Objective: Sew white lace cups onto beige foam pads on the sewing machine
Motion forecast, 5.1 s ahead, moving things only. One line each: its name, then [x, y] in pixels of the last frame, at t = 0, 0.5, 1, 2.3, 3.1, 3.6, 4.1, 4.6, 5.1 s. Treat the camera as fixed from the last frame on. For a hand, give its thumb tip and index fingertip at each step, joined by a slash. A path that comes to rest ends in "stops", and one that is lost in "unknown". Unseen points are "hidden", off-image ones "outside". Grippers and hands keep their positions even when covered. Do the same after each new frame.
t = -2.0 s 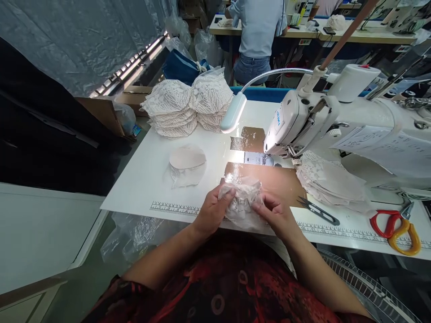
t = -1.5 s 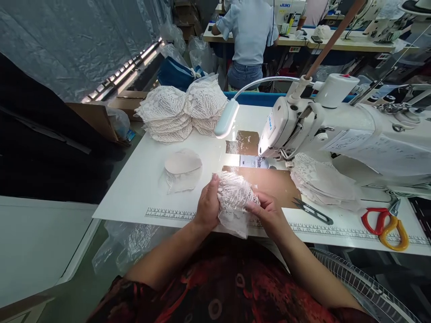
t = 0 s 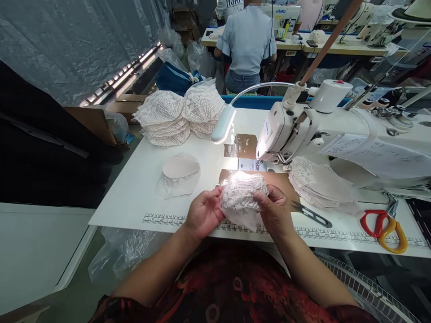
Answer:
white lace cup with beige foam pad: [242, 199] [248, 198] [234, 224] [238, 220] [239, 172] [242, 168] [241, 163] [240, 173] [249, 197]
left hand: [223, 196]/[231, 192] [222, 227]/[222, 231] [234, 223]/[234, 217] [235, 191]/[230, 198] [256, 185]/[252, 189] [255, 174]/[258, 171] [253, 170]/[257, 165] [244, 186]/[255, 186] [253, 187]/[257, 178]
right hand: [255, 194]/[258, 200] [258, 193]/[262, 197] [236, 210]/[239, 215] [253, 196]/[254, 197] [265, 185]/[258, 187] [264, 181]/[255, 173] [266, 183]/[255, 174] [267, 182]/[256, 177] [266, 184]/[256, 179]

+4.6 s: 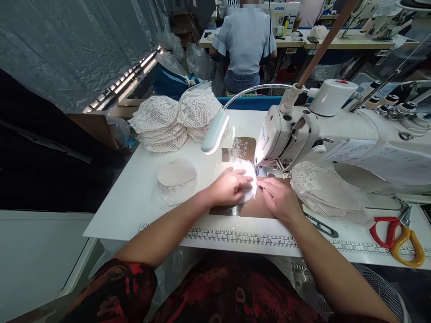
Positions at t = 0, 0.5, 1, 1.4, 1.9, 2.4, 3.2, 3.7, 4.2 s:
white lace cup with beige foam pad: [238, 179] [248, 205] [241, 196] [241, 189] [239, 187] stops
left hand: [242, 193]/[254, 193] [252, 194]/[256, 184] [246, 184]/[256, 175] [247, 185]/[254, 180] [247, 185]/[244, 189] [249, 195]/[253, 195] [251, 199]/[257, 196] [248, 191]/[256, 184] [247, 191]/[257, 184]
right hand: [266, 188]/[255, 183] [266, 190]/[255, 185] [265, 187]/[256, 181] [268, 187]/[258, 185] [263, 194]/[252, 191] [269, 204]/[258, 201] [272, 200]/[258, 196] stops

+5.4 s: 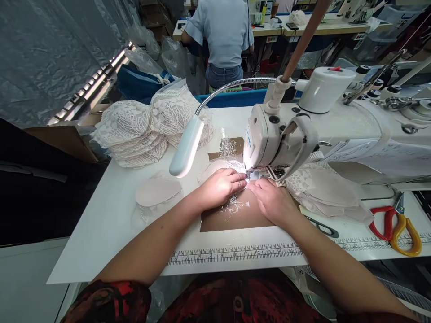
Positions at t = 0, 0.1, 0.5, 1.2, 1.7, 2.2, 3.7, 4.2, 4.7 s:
white lace cup with beige foam pad: [226, 176] [223, 172] [221, 168] [231, 202] [231, 199] [231, 195] [228, 178] [227, 174] [227, 173]
left hand: [239, 187]/[248, 184] [238, 184]/[247, 181] [237, 179]/[245, 175] [242, 188]/[245, 184] [243, 191]/[247, 183] [244, 198]/[248, 190] [242, 187]/[248, 181] [243, 194]/[246, 183] [240, 192]/[247, 188]

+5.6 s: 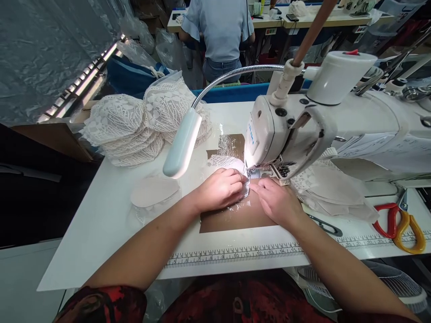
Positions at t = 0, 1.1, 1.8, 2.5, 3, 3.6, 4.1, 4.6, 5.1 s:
white lace cup with beige foam pad: [228, 174] [227, 177] [227, 172] [227, 169] [228, 169] [225, 168] [227, 168] [225, 166] [224, 161]
left hand: [245, 194]/[242, 191] [244, 194]/[238, 195] [245, 194]/[248, 188] [245, 187]/[247, 180] [238, 189]/[241, 188] [234, 195]/[239, 190] [244, 193]/[241, 188] [243, 190]/[246, 186] [240, 181]/[241, 172]
right hand: [263, 192]/[250, 186] [261, 194]/[248, 189] [261, 196]/[249, 192] [261, 190]/[249, 182] [261, 186]/[253, 180] [247, 184]/[248, 185] [258, 193]/[248, 187] [260, 192]/[248, 186] [260, 190]/[247, 182]

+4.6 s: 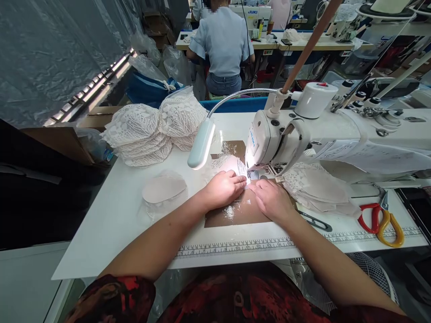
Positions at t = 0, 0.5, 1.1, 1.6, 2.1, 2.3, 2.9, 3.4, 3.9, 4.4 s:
white lace cup with beige foam pad: [228, 169] [227, 164] [211, 161] [206, 165] stops
white lace cup with beige foam pad: [164, 193] [164, 193] [164, 193] [172, 214] [243, 213] [240, 208] [248, 215] [246, 207] [242, 206] [233, 196]
left hand: [244, 188]/[246, 186] [241, 181]/[242, 174] [232, 175]/[228, 163] [168, 201]/[161, 204] [241, 198]/[237, 192] [243, 189]/[234, 184] [244, 189]/[234, 185] [241, 182]/[243, 183] [245, 194]/[248, 181] [241, 190]/[246, 184]
right hand: [259, 192]/[249, 187] [259, 190]/[247, 182] [256, 191]/[248, 185] [257, 191]/[249, 187] [253, 203]/[256, 209] [253, 202]/[261, 210] [256, 201]/[256, 205] [253, 194]/[250, 188] [255, 191]/[252, 186] [258, 187]/[253, 181]

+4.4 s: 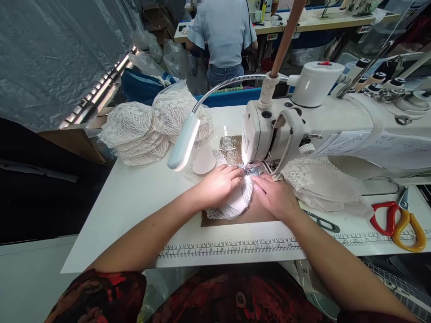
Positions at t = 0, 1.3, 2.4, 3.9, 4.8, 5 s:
white lace cup with beige foam pad: [230, 195] [228, 190] [228, 186] [227, 175] stops
left hand: [238, 188]/[244, 182] [241, 192]/[242, 182] [241, 190]/[248, 180] [239, 191]/[242, 170] [231, 186]/[227, 192] [231, 187]/[234, 188]
right hand: [256, 185]/[251, 179] [259, 187]/[248, 183] [256, 186]/[247, 180] [259, 186]/[248, 181] [255, 191]/[241, 186] [257, 191]/[243, 187]

